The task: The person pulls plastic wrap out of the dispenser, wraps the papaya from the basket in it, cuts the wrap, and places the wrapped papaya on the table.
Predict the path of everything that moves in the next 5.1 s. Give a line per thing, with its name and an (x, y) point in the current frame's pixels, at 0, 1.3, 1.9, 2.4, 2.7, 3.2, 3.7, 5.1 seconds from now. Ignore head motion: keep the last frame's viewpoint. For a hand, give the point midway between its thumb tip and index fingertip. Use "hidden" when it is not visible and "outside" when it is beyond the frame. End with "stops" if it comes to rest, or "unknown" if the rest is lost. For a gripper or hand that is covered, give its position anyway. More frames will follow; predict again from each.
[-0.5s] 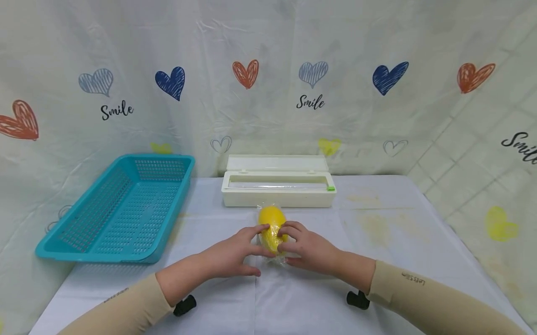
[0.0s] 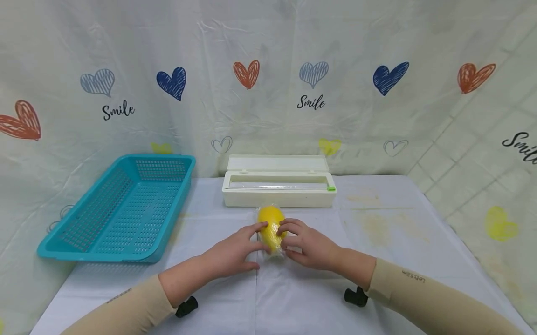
left hand: (271, 263) (270, 257) (271, 262) (269, 256) (272, 255) (272, 249) (273, 246) (278, 231)
right hand: (290, 253) (286, 246) (281, 244) (282, 249) (282, 251) (283, 246) (282, 245) (278, 235)

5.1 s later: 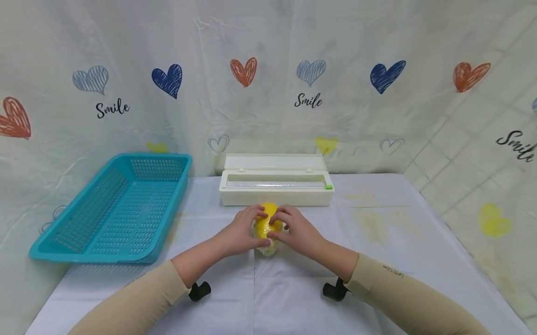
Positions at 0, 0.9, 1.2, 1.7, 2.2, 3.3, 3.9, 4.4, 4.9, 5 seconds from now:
left hand: (276, 230) (274, 229) (276, 229) (269, 227) (260, 222) (261, 218) (271, 230) (277, 224) (273, 225) (273, 232)
right hand: (276, 234) (282, 220) (281, 221) (284, 221) (288, 224) (286, 229) (287, 226) (291, 226) (293, 228) (294, 229)

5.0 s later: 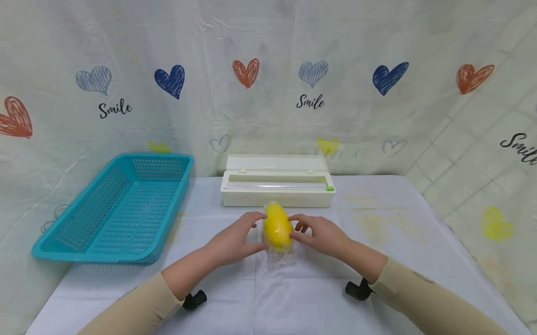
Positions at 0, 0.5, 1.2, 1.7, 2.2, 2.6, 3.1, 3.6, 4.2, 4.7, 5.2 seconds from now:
left hand: (274, 234) (274, 259) (272, 264) (274, 263) (276, 254) (276, 242) (275, 234) (275, 231) (281, 227) stops
right hand: (295, 230) (304, 254) (294, 263) (294, 258) (290, 254) (291, 246) (290, 240) (289, 237) (291, 232) stops

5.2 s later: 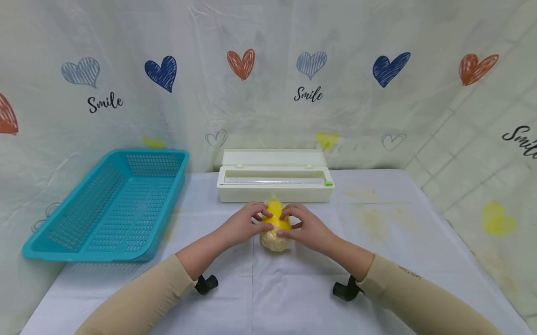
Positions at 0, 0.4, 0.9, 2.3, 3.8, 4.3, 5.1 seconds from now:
left hand: (280, 224) (278, 224) (274, 216) (268, 220) stops
right hand: (286, 229) (283, 225) (286, 228) (302, 221) (305, 219) (297, 212) (296, 220)

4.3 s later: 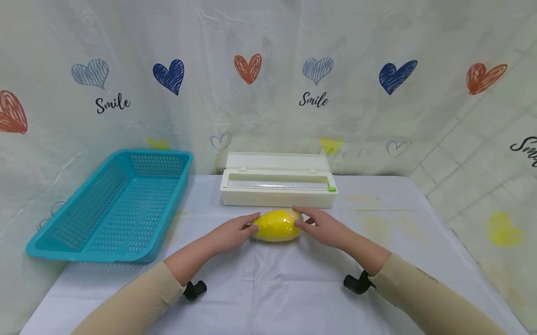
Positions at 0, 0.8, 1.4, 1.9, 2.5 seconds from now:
yellow papaya in plastic wrap: (278, 225) (279, 225) (279, 223) (278, 214) (277, 219)
right hand: (301, 217) (300, 225) (304, 218) (314, 216) (302, 209)

